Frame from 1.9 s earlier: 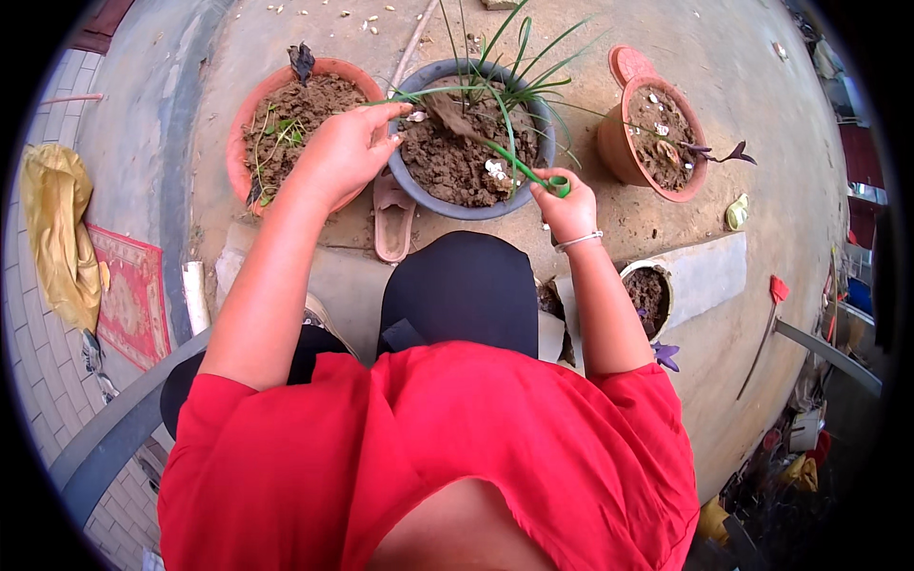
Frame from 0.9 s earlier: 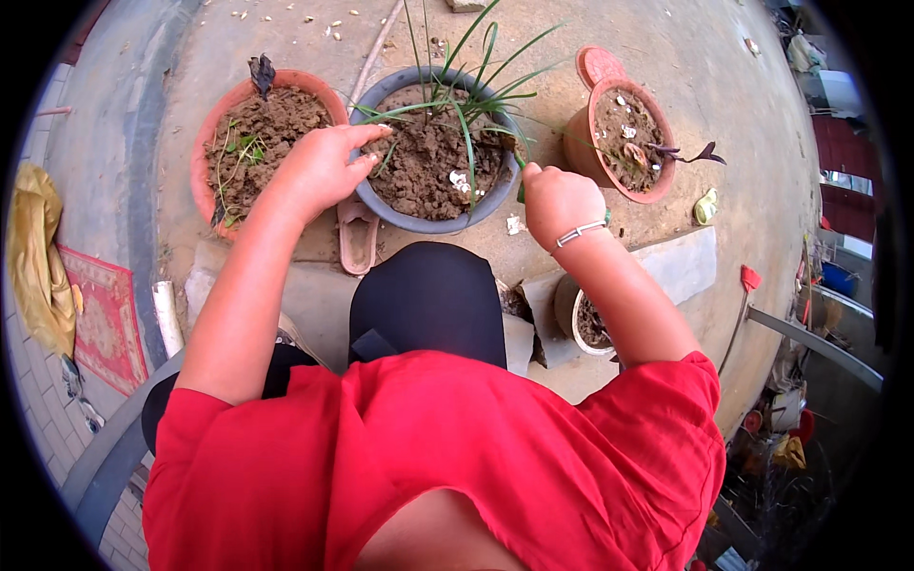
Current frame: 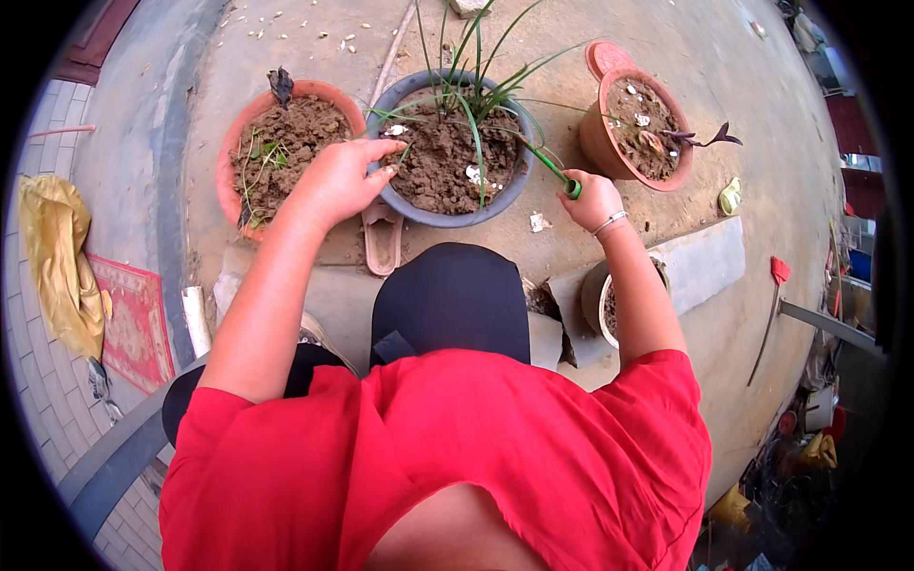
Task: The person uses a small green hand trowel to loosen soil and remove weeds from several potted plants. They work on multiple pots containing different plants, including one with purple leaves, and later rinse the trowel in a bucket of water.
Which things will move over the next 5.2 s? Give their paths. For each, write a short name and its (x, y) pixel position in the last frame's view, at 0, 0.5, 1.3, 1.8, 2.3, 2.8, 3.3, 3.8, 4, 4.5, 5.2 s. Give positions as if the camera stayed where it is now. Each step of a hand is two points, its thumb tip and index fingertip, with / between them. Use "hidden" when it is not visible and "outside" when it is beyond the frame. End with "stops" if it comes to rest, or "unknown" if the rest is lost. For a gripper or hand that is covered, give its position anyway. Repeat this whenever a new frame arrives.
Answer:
small green hand trowel: (541, 157) (530, 114) (544, 146) (548, 156) (552, 187) (534, 196) (574, 211) (520, 198) (520, 215) (499, 180) (483, 108)
left hand: (387, 171)/(399, 145) (397, 165)/(412, 136) (405, 152)/(406, 106) (404, 169)/(404, 119) (400, 171)/(404, 122) (400, 172)/(408, 125) (395, 175)/(397, 132) (398, 175)/(402, 129) (400, 180)/(404, 134) (401, 184)/(405, 139) (394, 181)/(403, 136)
right hand: (563, 195)/(566, 178) (576, 127)/(569, 124) (577, 179)/(571, 165) (591, 186)/(591, 183) (585, 215)/(590, 200) (555, 230)/(559, 224) (611, 238)/(617, 226) (552, 216)/(563, 212) (551, 236)/(556, 232) (523, 203)/(521, 204) (489, 95)/(495, 111)

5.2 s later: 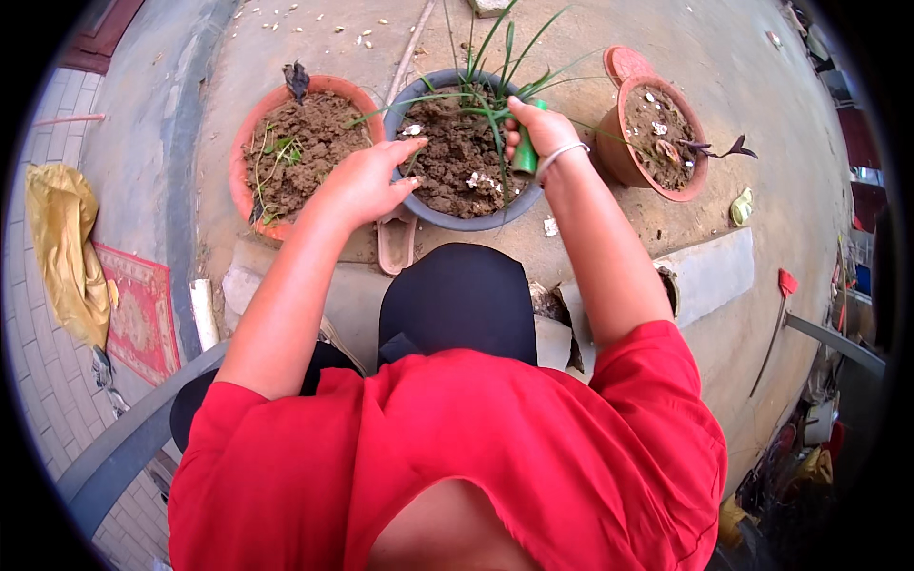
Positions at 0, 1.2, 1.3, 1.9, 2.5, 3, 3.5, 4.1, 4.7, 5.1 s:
small green hand trowel: (503, 113) (592, 210) (625, 207) (692, 161) (666, 161) (653, 172) (678, 173) (692, 175) (698, 157) (689, 200)
left hand: (411, 184)/(421, 139) (375, 180)/(388, 141) (374, 180)/(387, 142) (402, 171)/(414, 135) (448, 173)/(463, 141) (413, 193)/(432, 157) (415, 191)/(434, 155) (414, 184)/(432, 150) (430, 174)/(447, 141) (439, 175)/(455, 141)
right hand: (509, 100)/(514, 116) (610, 269)/(624, 241) (648, 278)/(662, 251) (700, 160)/(700, 165) (649, 160)/(655, 161) (655, 186)/(656, 186) (680, 186)/(678, 192) (699, 199)/(699, 202) (697, 169)/(701, 174) (702, 209)/(704, 206)

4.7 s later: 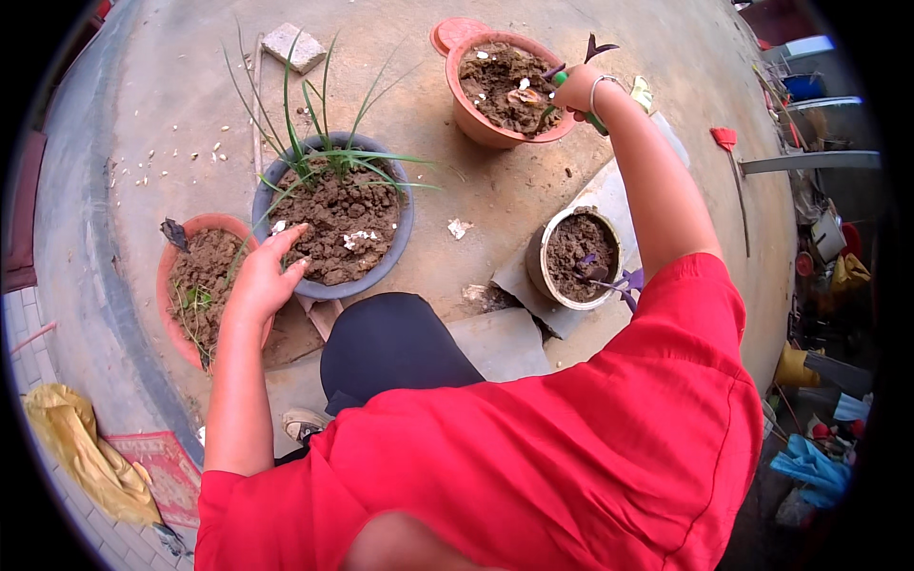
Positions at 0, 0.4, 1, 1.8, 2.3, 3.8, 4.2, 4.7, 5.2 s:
small green hand trowel: (553, 90) (570, 135) (561, 154) (560, 127) (598, 145) (593, 158) (573, 158) (547, 148) (569, 153)
left hand: (303, 265)/(303, 227) (310, 262)/(309, 223) (292, 284)/(290, 244) (301, 283)/(302, 242) (293, 285)/(294, 247) (295, 285)/(294, 248) (304, 282)/(304, 240) (309, 283)/(309, 242) (304, 285)/(303, 248)
right hand: (558, 102)/(566, 104) (587, 136)/(588, 131) (571, 168)/(575, 164) (569, 145)/(572, 147) (600, 172)/(608, 164) (601, 188)/(607, 180) (582, 193)/(589, 184) (556, 176)/(564, 166) (573, 184)/(584, 172)

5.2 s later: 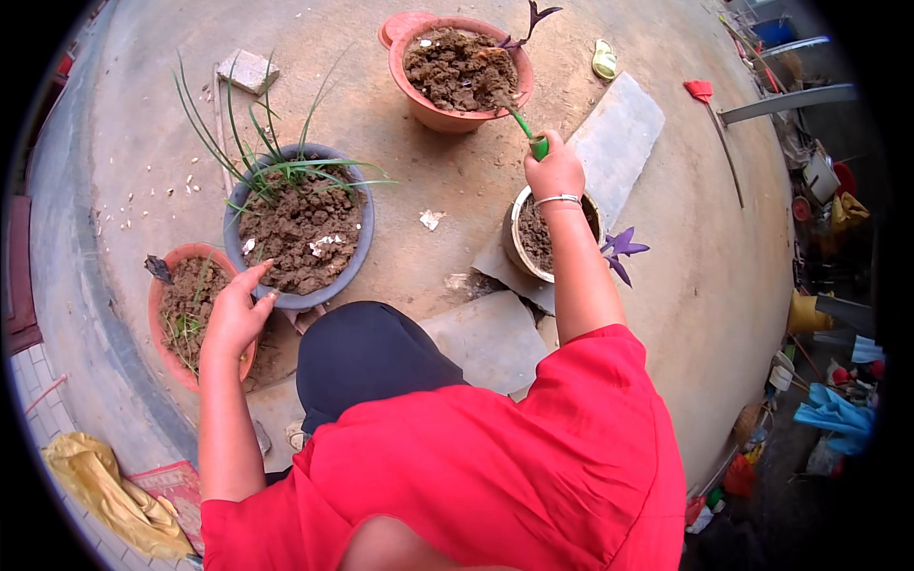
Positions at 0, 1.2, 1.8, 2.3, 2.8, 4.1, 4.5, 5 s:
small green hand trowel: (520, 121) (599, 219) (489, 82) (193, 265) (272, 332) (727, 291) (725, 327) (764, 334)
left hand: (272, 298)/(267, 262) (280, 279)/(281, 242) (253, 289)/(250, 255) (232, 304)/(221, 277) (297, 435)/(287, 407) outside/(231, 524) outside outside
right hand: (529, 152)/(538, 138) (628, 226)/(626, 212) (541, 159)/(558, 122) (245, 321)/(239, 302) (309, 399)/(309, 383) (728, 344)/(731, 324) (727, 359)/(733, 342) (761, 359)/(766, 348)

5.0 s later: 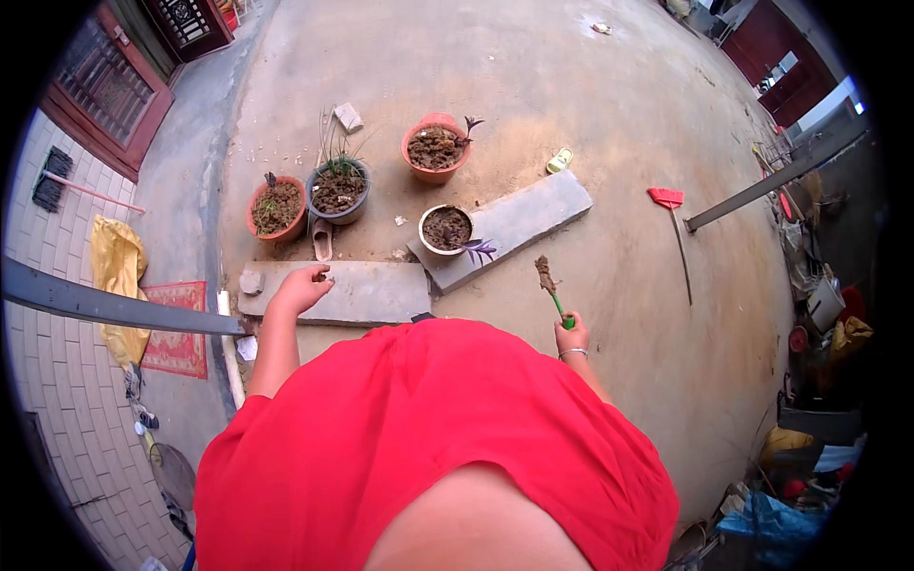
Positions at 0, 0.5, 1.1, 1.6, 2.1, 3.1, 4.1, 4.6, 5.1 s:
small green hand trowel: (554, 298) (639, 348) (654, 318) (660, 264) (663, 187) (506, 84) (460, 109) (457, 118) (463, 121)
left hand: (332, 283)/(327, 267) (580, 275)/(578, 261) (614, 233)/(610, 223) (616, 179)/(611, 173) (598, 130)/(587, 125) (464, 90)/(453, 94) (486, 126)/(474, 138) (478, 127)/(461, 139) (480, 131)/(467, 140)
right hand: (556, 323)/(564, 317) (634, 369)/(640, 366) (655, 353)/(661, 352) (665, 297)/(669, 296) (670, 200)/(672, 197) (525, 87)/(522, 84) (475, 104)/(470, 105) (469, 116)/(465, 115) (479, 114)/(467, 115)

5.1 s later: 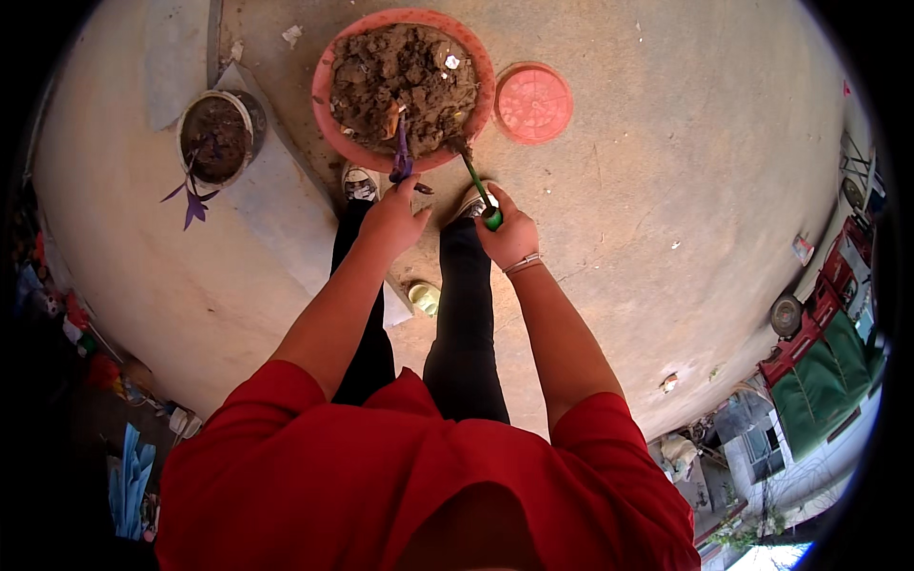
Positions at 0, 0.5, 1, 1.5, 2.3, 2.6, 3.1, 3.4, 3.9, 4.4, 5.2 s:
small green hand trowel: (473, 173) (476, 185) (463, 181) (482, 177) (477, 110) (459, 136) (479, 145) (488, 144) (484, 165) (475, 220) (446, 196)
right hand: (478, 219)/(490, 186) (479, 232)/(485, 217) (474, 239)/(482, 227) (491, 233)/(498, 224) (491, 151)/(496, 147) (474, 186)/(481, 181) (501, 196)/(505, 192) (509, 197)/(513, 193) (502, 217)/(507, 205) (494, 266)/(498, 250) (451, 216)/(455, 214)

